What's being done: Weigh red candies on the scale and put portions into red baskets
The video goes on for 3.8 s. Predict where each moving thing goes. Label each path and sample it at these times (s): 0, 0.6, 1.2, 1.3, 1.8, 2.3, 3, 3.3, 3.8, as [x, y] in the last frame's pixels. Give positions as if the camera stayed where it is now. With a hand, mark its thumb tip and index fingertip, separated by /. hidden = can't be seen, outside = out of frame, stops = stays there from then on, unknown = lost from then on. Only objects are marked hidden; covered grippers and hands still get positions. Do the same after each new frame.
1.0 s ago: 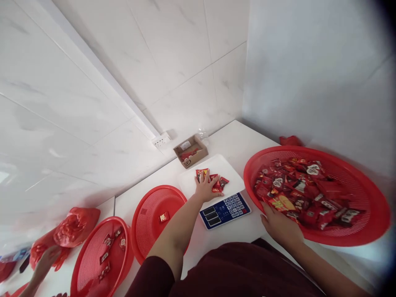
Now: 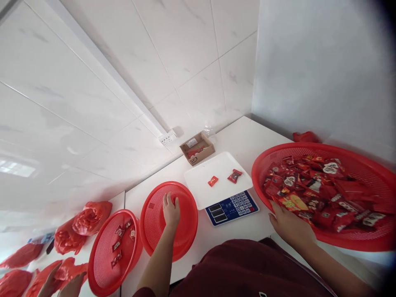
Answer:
red plastic basket: [168, 220] [168, 220] [168, 220] [171, 217] [162, 210] stops
large red basket of candies: [325, 196] [334, 194] [307, 189] [300, 188] [331, 192] [323, 192] stops
pair of red candy packets: [233, 177] [236, 174] [179, 202] hidden hidden hidden hidden hidden hidden
large red candy packet: hidden hidden hidden hidden hidden hidden hidden [305, 171] [237, 177]
left hand: [176, 197]/[172, 191] [240, 180]/[242, 172] [195, 204]/[186, 194] [199, 220]/[190, 208] [192, 201]/[184, 196] [219, 214]/[211, 199] [212, 220]/[207, 206] [212, 217]/[209, 205] [215, 219]/[213, 207]
right hand: [273, 211]/[270, 204] [273, 213]/[270, 203] [266, 211]/[262, 195] [265, 211]/[260, 193] [267, 208]/[263, 195] [288, 203]/[285, 202] [270, 186]/[268, 177] [296, 172]/[296, 173] [237, 163]/[237, 169]

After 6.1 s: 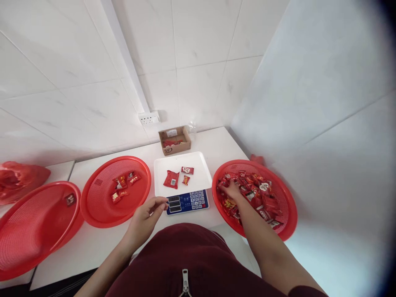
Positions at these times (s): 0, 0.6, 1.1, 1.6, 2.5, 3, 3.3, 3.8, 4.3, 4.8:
handful of red candies: hidden hidden hidden [226, 188] [224, 188] [196, 177] [188, 177] stops
round red candy packet: hidden hidden hidden hidden [226, 188] [209, 170] [206, 171] [201, 173] [212, 177] hidden
left hand: [165, 205]/[167, 203] [168, 207]/[172, 205] [165, 210]/[170, 206] [169, 210]/[173, 207] [167, 213]/[173, 208] [168, 213]/[173, 208] [165, 215]/[170, 210] [167, 215]/[172, 210] [165, 216]/[170, 210] [182, 199]/[182, 181]

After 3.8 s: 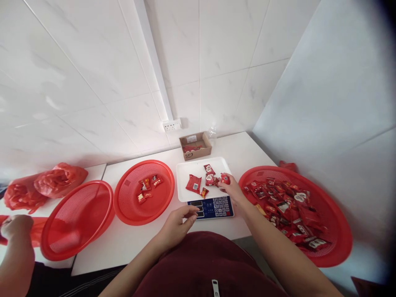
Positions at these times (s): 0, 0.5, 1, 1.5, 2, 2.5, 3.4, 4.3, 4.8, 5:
red plastic basket: [77, 219] [77, 219] [77, 219] [77, 219] [77, 219] [77, 219] [77, 219] [113, 190] [127, 178] [134, 178]
large red basket of candies: [295, 215] [295, 215] [295, 215] [295, 215] [295, 215] [290, 215] [266, 207] [284, 211] stops
handful of red candies: [212, 180] [212, 180] [212, 180] [214, 179] [204, 182] stops
round red candy packet: [225, 178] [238, 182] hidden hidden hidden hidden hidden hidden hidden hidden
left hand: [196, 216]/[200, 212] [194, 217]/[198, 212] [208, 203]/[206, 185] [219, 188]/[217, 171] [209, 186]/[208, 176] [169, 187]/[166, 180] [126, 207]/[113, 198] unknown
right hand: [218, 182]/[222, 173] [229, 184]/[236, 175] [242, 211]/[246, 200] [242, 220]/[243, 209] [243, 219]/[244, 208] [245, 218]/[245, 210] [244, 217]/[246, 208] [249, 219]/[247, 211] stops

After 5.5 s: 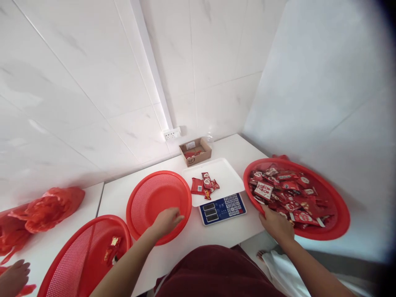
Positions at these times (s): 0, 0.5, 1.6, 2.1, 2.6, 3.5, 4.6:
large red candy packet: [197, 186] [196, 183] [176, 184] [162, 200] stops
handful of red candies: [211, 185] [211, 184] [181, 181] [175, 198] stops
left hand: [182, 216]/[180, 219] [216, 195]/[213, 179] [181, 183]/[182, 179] [197, 188]/[194, 179] [204, 185]/[209, 185] [182, 219]/[177, 203] [214, 209]/[208, 192]
right hand: [263, 212]/[260, 208] [262, 211]/[259, 206] [263, 212]/[259, 205] [263, 212]/[259, 206] [264, 211]/[259, 204] [276, 203]/[272, 198] [281, 189]/[276, 188]

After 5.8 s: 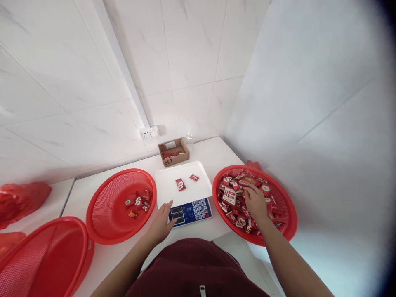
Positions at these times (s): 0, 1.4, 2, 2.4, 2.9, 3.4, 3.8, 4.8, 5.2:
long red packet with gold lettering: hidden [189, 208] [186, 210] [191, 192] stops
small red and white candy: hidden hidden [173, 207] [169, 213] [170, 193] stops
bright red candy packet: hidden [186, 234] [188, 228] [192, 209] [200, 217] [193, 221] [184, 230] [176, 197] [176, 197]
dark red candy packet: hidden [182, 228] [170, 226] [165, 227] [169, 216] [163, 240] [158, 247] [151, 253] [164, 268]
left hand: [173, 219]/[173, 201] [190, 214]/[188, 206] [173, 207]/[173, 215] [165, 210]/[170, 216] [171, 200]/[175, 208] [167, 227]/[164, 222] [163, 234]/[161, 231] [154, 246]/[153, 238] [167, 259]/[169, 236]
right hand: [247, 191]/[242, 187] [185, 210]/[184, 205] [182, 209]/[180, 210] [190, 196]/[192, 197] [199, 205]/[200, 203] [198, 218]/[198, 216] [189, 228]/[191, 226] [178, 258]/[181, 255] [162, 248]/[164, 264]

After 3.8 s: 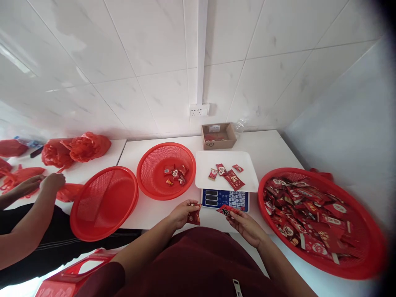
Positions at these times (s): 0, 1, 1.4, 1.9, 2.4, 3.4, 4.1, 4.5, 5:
small flat red candy: [238, 167] [238, 167] [238, 167] [238, 167] [238, 167] [234, 167] [227, 165] [223, 164] [223, 164]
long red packet with gold lettering: [234, 180] [234, 180] [234, 180] [234, 180] [234, 180] [231, 174] [228, 171] stops
bright red candy packet: [225, 211] [222, 179] stops
dark red candy packet: [194, 215] [188, 217] [200, 234] [199, 227] [203, 225] hidden hidden hidden hidden
left hand: [201, 207]/[197, 203] [193, 213]/[189, 206] [206, 228]/[205, 211] [203, 221]/[198, 225] [204, 221]/[201, 224] [193, 209]/[190, 209] [196, 218]/[192, 219] [167, 204]/[166, 202] [135, 200]/[142, 188]
right hand: [228, 211]/[229, 210] [210, 231]/[211, 230] [203, 218]/[200, 231] [202, 214]/[203, 227] [202, 215]/[202, 226] [227, 169]/[232, 164] [210, 172]/[206, 166] [236, 172]/[234, 166] [226, 190]/[223, 187]

